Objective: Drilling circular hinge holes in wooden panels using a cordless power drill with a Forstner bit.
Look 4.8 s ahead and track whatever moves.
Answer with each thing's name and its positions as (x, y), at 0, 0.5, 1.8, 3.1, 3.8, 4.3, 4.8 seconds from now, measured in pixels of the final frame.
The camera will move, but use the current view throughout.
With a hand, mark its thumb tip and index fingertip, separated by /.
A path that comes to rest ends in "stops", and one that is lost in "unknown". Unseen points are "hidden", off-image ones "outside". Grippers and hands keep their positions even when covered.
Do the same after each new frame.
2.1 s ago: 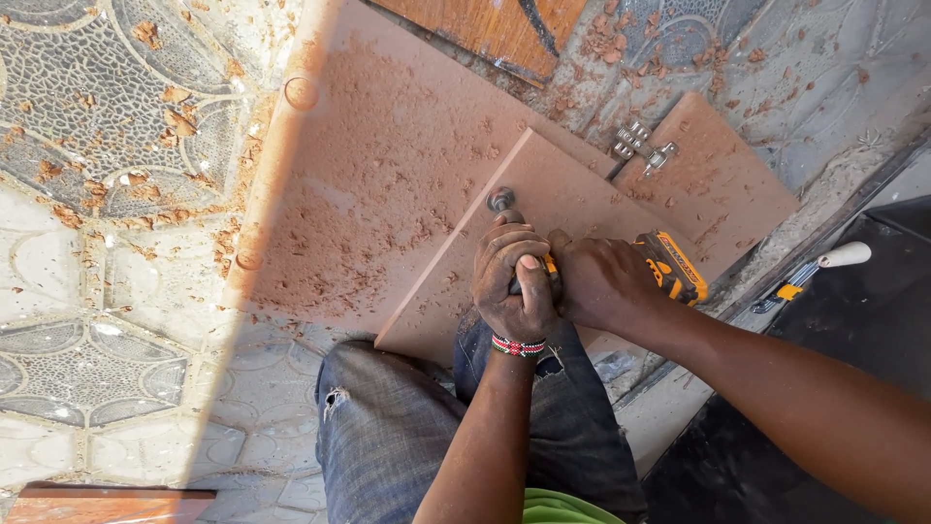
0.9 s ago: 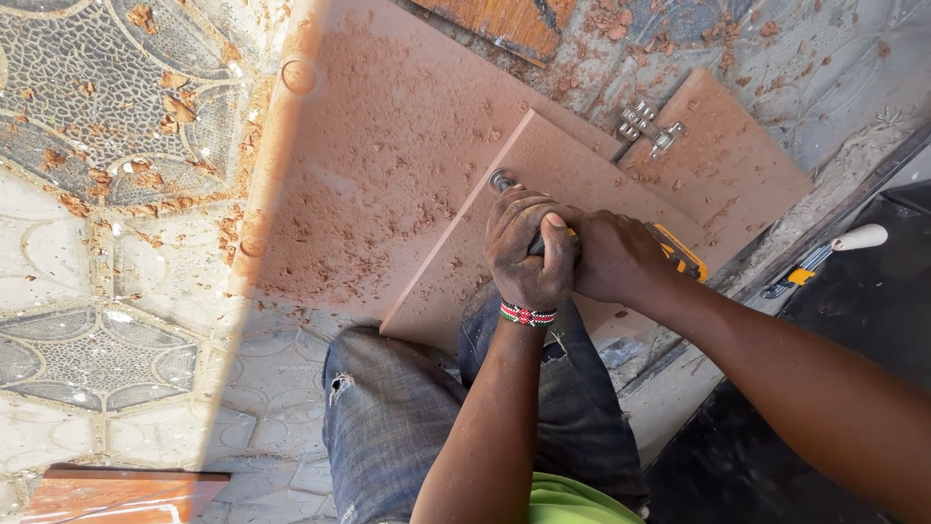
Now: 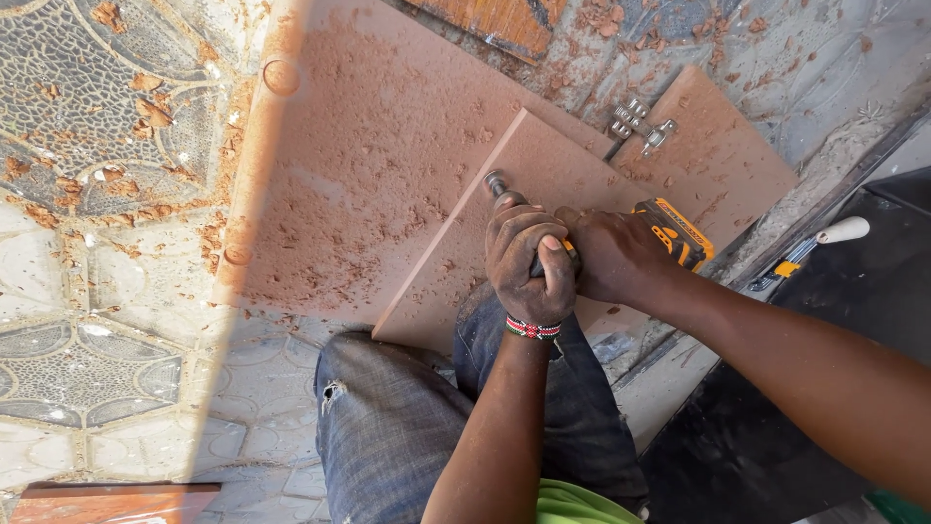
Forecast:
orange and black cordless drill with Forstner bit: (570, 250) (570, 261) (578, 249) (595, 227) (626, 246) (635, 251) (657, 254)
left hand: (549, 235)/(568, 237) (566, 229)/(583, 235) (552, 231)/(574, 230) (498, 231)/(480, 262) (502, 223)/(485, 235) (490, 225)/(470, 271) (501, 240)/(473, 275)
right hand: (565, 266)/(570, 249) (569, 278)/(583, 264) (578, 262)/(589, 250) (589, 257)/(603, 230) (594, 271)/(620, 285) (594, 270)/(615, 298) (604, 279)/(629, 299)

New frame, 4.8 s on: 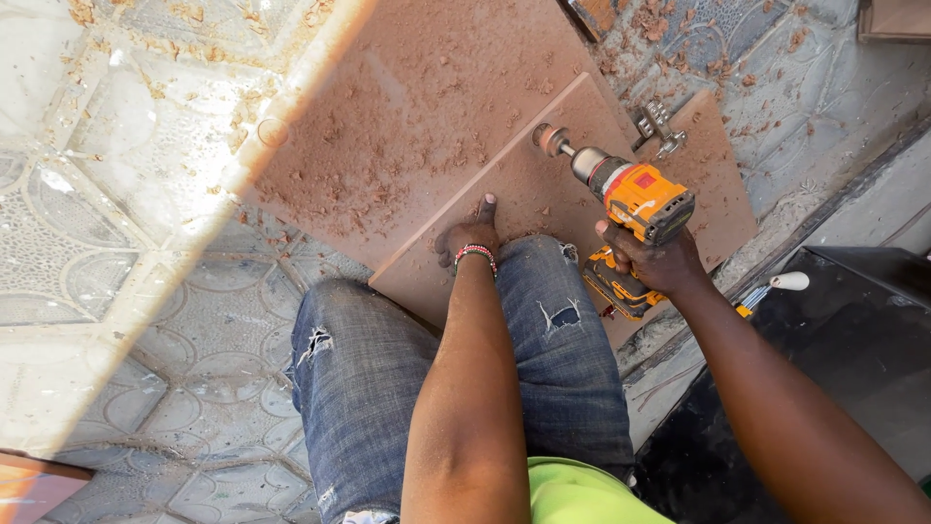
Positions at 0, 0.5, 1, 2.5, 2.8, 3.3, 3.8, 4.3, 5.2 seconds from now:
orange and black cordless drill with Forstner bit: (646, 208) (659, 207) (650, 227) (578, 329) (582, 327) (580, 340) (572, 333) (596, 182) (589, 164)
left hand: (494, 207)/(454, 248) (492, 206)/(453, 244) (494, 193)/(453, 241) (465, 202)/(438, 167) (481, 221)/(483, 219) (484, 243)/(493, 271) (468, 224)/(462, 231) (415, 226)/(414, 211) (448, 264)/(423, 236)
right hand: (599, 230)/(615, 255) (612, 224)/(625, 258) (606, 254)/(623, 286) (572, 336)/(563, 288) (571, 347)/(567, 291) (570, 359)/(562, 296) (563, 343)/(559, 289) (578, 208)/(594, 210) (588, 192)/(605, 175)

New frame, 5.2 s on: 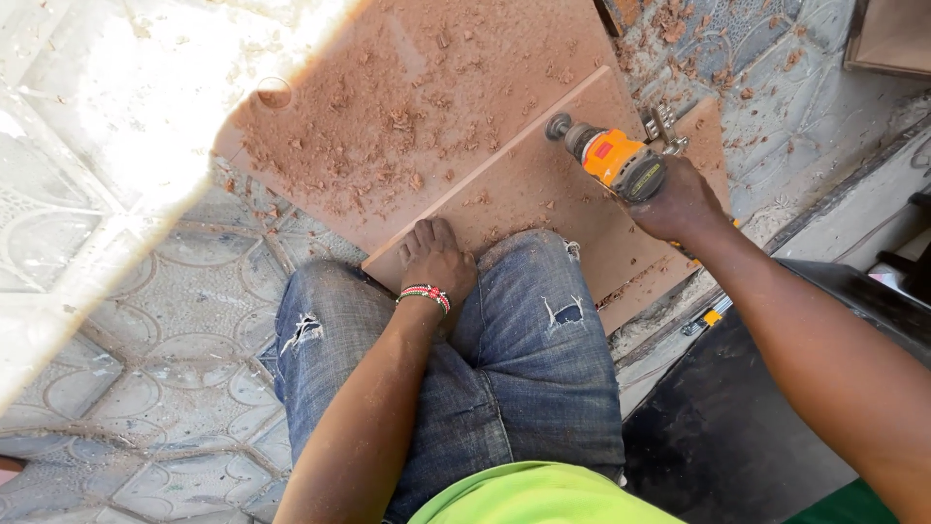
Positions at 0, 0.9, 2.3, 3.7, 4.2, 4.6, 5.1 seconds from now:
orange and black cordless drill with Forstner bit: (623, 166) (614, 168) (608, 187) (615, 210) (539, 298) (501, 309) (512, 298)
left hand: (468, 259)/(441, 229) (649, 149)/(603, 133) (647, 149)/(642, 160) (513, 103)/(509, 102) (467, 278)/(476, 275) (479, 265)/(470, 271) (493, 255)/(489, 263)
right hand: (622, 193)/(636, 178) (625, 200)/(636, 185) (574, 205)/(580, 210) (619, 237)/(617, 220) (580, 314)/(553, 269) (533, 311)/(514, 289) (535, 304)/(531, 294)

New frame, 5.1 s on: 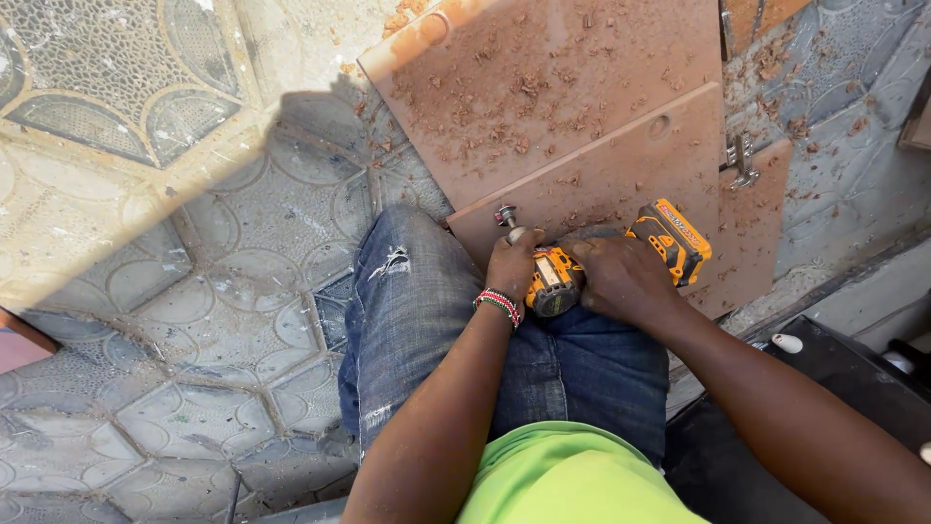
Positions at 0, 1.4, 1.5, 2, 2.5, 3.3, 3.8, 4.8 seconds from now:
orange and black cordless drill with Forstner bit: (560, 275) (560, 251) (563, 251) (570, 268) stops
left hand: (552, 231)/(536, 243) (541, 222)/(502, 199) (562, 233)/(554, 202) (561, 250)/(578, 222) (558, 246)/(575, 220) stops
right hand: (589, 281)/(587, 271) (574, 252)/(585, 245) (564, 249)/(580, 235) (561, 265)/(585, 258) (559, 272)/(579, 255) (559, 270)/(581, 260) stops

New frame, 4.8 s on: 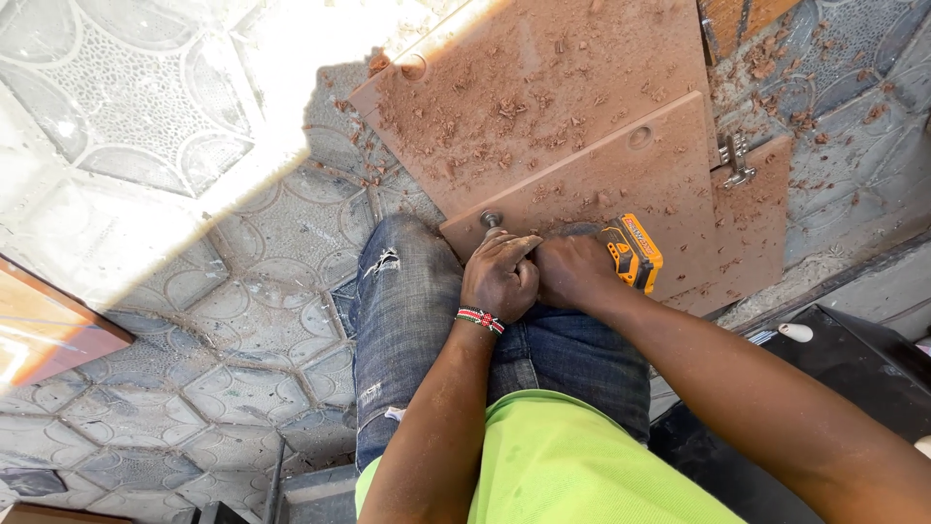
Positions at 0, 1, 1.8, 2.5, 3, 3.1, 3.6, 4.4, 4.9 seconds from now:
orange and black cordless drill with Forstner bit: (538, 272) (535, 267) (535, 263) (550, 322) (552, 334) (550, 330) (554, 340) (590, 318) (603, 322)
left hand: (519, 257)/(538, 237) (516, 256)/(539, 234) (517, 251)/(540, 231) (491, 224)/(490, 212) (512, 260)/(509, 238) (526, 256)/(512, 231) (484, 101)/(473, 101) (526, 239)/(524, 227) (414, 151)/(415, 171)
right hand: (538, 272)/(560, 270) (537, 273)/(552, 267) (541, 271)/(556, 256) (560, 324)/(561, 280) (565, 328)/(561, 295) (568, 327)/(563, 291) (568, 326)/(565, 299) (583, 328)/(588, 277) (593, 327)/(603, 278)

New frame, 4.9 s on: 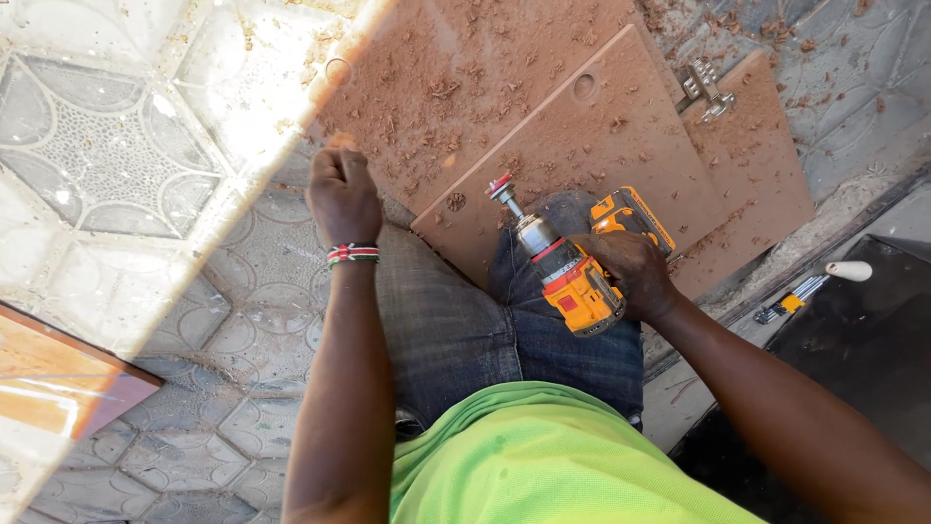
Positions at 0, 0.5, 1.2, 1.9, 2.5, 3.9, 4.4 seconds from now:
orange and black cordless drill with Forstner bit: (583, 284) (558, 296) (528, 297) (505, 257) (504, 247) stops
left hand: (351, 146)/(361, 166) (486, 201)/(477, 198) (442, 157)/(435, 171) (493, 228)/(451, 226) (492, 232)/(494, 224) (480, 224)/(491, 222) (480, 219)/(492, 216)
right hand: (573, 290)/(576, 239) (567, 288)/(554, 247) (554, 293)/(526, 256) (528, 262)/(524, 243) (518, 265)/(530, 236) (510, 261)/(533, 244) (520, 260)/(539, 240)

